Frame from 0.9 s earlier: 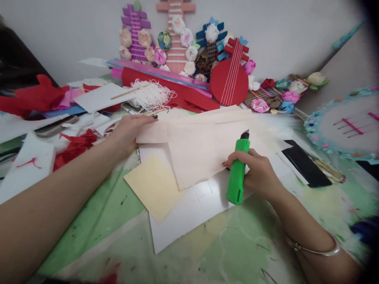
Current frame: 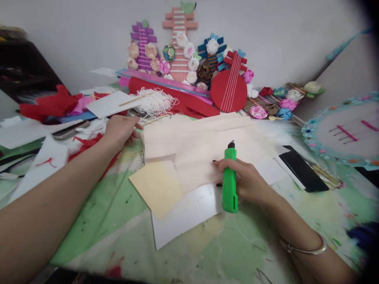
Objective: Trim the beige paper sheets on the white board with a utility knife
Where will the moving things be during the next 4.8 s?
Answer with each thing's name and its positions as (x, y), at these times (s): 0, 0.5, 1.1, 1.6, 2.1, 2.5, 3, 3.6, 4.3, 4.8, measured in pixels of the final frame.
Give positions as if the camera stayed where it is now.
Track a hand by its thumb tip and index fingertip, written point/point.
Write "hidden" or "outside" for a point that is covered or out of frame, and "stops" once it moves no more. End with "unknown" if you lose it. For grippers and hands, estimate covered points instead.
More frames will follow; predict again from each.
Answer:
green utility knife: (230, 178) (227, 180) (226, 177) (231, 182) (234, 192) (236, 192) (238, 190) (233, 167) (226, 163) (250, 145)
large beige paper sheet: (201, 146) (201, 148) (198, 142) (197, 142) stops
left hand: (146, 124)/(143, 124) (172, 123)/(170, 120) (176, 110)/(177, 105) (207, 194)/(211, 179) (205, 193)/(213, 179) (204, 189)/(211, 178) (201, 189)/(210, 178) (203, 189)/(210, 174) stops
right hand: (219, 183)/(220, 174) (218, 184)/(219, 176) (221, 179)/(217, 172) (222, 182)/(219, 176) (226, 187)/(220, 185) (227, 186)/(220, 183) (225, 185)/(219, 180) (222, 166)/(227, 155) (222, 167)/(223, 156) (243, 154)/(251, 141)

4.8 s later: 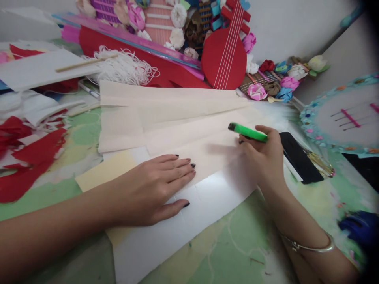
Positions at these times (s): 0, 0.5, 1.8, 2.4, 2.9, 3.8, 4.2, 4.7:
left hand: (187, 198)/(198, 176) (187, 196)/(199, 173) (181, 197)/(196, 175) (181, 197)/(197, 189) (182, 196)/(197, 187) (182, 203)/(198, 187) (181, 189)/(196, 173) (182, 186)/(192, 171)
right hand: (241, 144)/(251, 128) (204, 160)/(203, 138) unknown

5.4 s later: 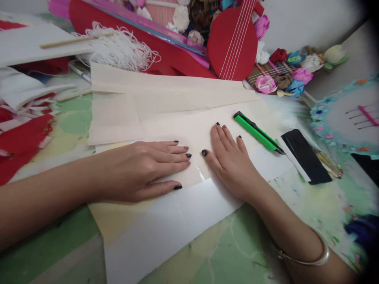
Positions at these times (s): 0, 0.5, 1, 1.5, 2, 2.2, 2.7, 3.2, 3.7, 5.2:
left hand: (177, 181)/(193, 167) (176, 182)/(193, 163) (180, 182)/(192, 163) (176, 177)/(193, 165) (175, 177)/(193, 167) (177, 178)/(193, 167) (178, 178)/(193, 165) (178, 175)/(192, 165) (176, 175)/(192, 166) (173, 173)/(194, 157)
right hand: (206, 152)/(211, 129) (206, 138)/(222, 113) (193, 142)/(206, 120) (193, 142)/(204, 121) (193, 142)/(203, 120) (205, 141)/(213, 115) (199, 152)/(208, 124) (198, 152)/(207, 124) (198, 153)/(208, 125) (205, 140)/(217, 116)

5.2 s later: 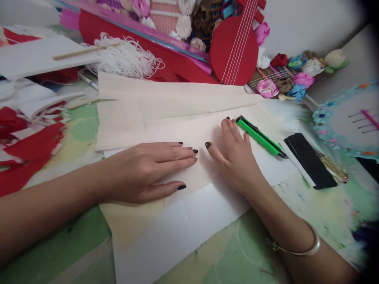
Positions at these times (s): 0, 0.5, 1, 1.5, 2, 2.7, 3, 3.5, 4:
left hand: (179, 179)/(199, 163) (180, 169)/(193, 164) (179, 168)/(192, 164) (178, 168)/(193, 157) (177, 165)/(192, 156) (176, 166)/(189, 154) (176, 165)/(188, 149) (177, 163)/(186, 153) (176, 160)/(187, 144)
right hand: (209, 145)/(220, 122) (198, 147)/(209, 124) (198, 147)/(210, 125) (201, 160)/(190, 139) (204, 159)/(188, 144) (205, 160)/(190, 144) (204, 155)/(193, 136) (202, 155)/(191, 139) (203, 151)/(192, 133)

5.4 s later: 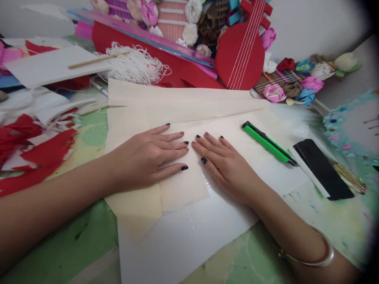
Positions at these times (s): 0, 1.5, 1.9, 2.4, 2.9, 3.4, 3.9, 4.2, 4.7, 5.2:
large beige paper sheet: (192, 128) (198, 126) (202, 123) (201, 122) (203, 121) (199, 122) stops
left hand: (183, 165)/(191, 153) (185, 193)/(189, 196) (168, 118)/(167, 122) (159, 102)/(161, 104) (165, 113)/(177, 110) (171, 156)/(184, 136) (171, 160)/(184, 137) (167, 156)/(182, 140) (167, 156)/(180, 140) (169, 156)/(175, 145)
right hand: (205, 159)/(190, 144) (206, 159)/(195, 142) (207, 158)/(196, 142) (206, 160)/(196, 142) (204, 161)/(195, 143) (211, 163)/(194, 145) (235, 150)/(221, 135) (254, 149)/(235, 131) (224, 172)/(206, 170) (252, 152)/(240, 135)

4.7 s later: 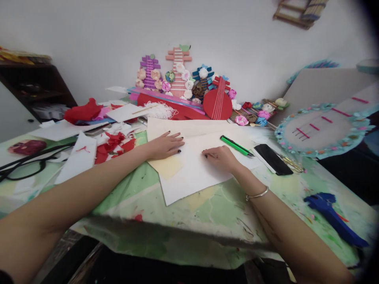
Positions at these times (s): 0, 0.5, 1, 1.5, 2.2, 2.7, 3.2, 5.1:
green utility knife: (236, 146) (236, 146) (232, 145) (234, 131) (236, 129) (243, 128) (257, 120) hidden
left hand: (179, 150)/(185, 145) (180, 150)/(183, 147) (202, 172)/(209, 159) (197, 176)/(204, 163) (205, 184)/(211, 164) (202, 188)/(209, 166) (203, 188)/(211, 165) unknown
right hand: (209, 156)/(200, 157) (222, 146)/(217, 140) (240, 149)/(237, 148) (239, 141)/(237, 134) (232, 135)/(235, 134) (235, 132)/(236, 134) (242, 127)/(244, 129) unknown

